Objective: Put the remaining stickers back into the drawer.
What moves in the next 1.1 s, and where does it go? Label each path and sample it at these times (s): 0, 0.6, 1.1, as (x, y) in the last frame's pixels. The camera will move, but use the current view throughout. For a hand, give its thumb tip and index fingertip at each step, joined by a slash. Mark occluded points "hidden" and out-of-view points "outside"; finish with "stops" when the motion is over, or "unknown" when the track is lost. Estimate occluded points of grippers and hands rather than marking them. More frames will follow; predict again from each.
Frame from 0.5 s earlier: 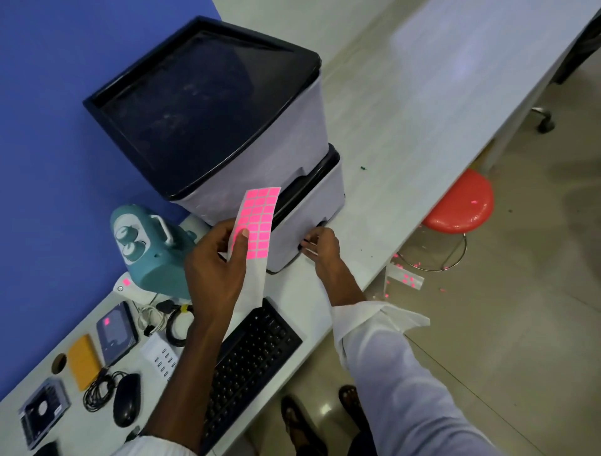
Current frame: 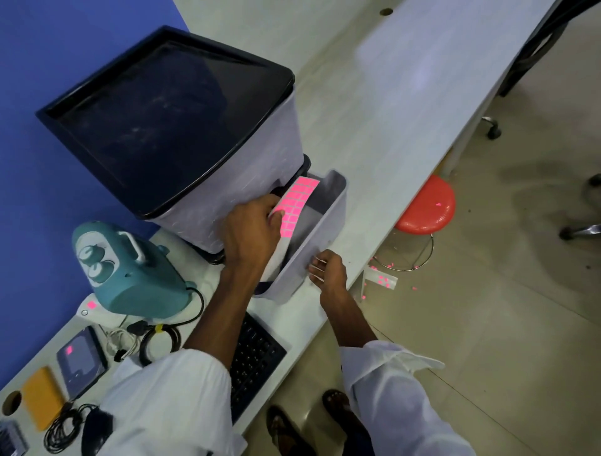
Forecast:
pink sticker sheet: (285, 224) (296, 240) (274, 223)
light grey plastic drawer: (310, 235) (311, 236) (290, 220)
left hand: (280, 209)/(277, 203) (276, 237)/(279, 228) (249, 256)/(235, 233)
right hand: (319, 261)/(313, 261) (311, 260)/(314, 256) (271, 256)/(282, 244)

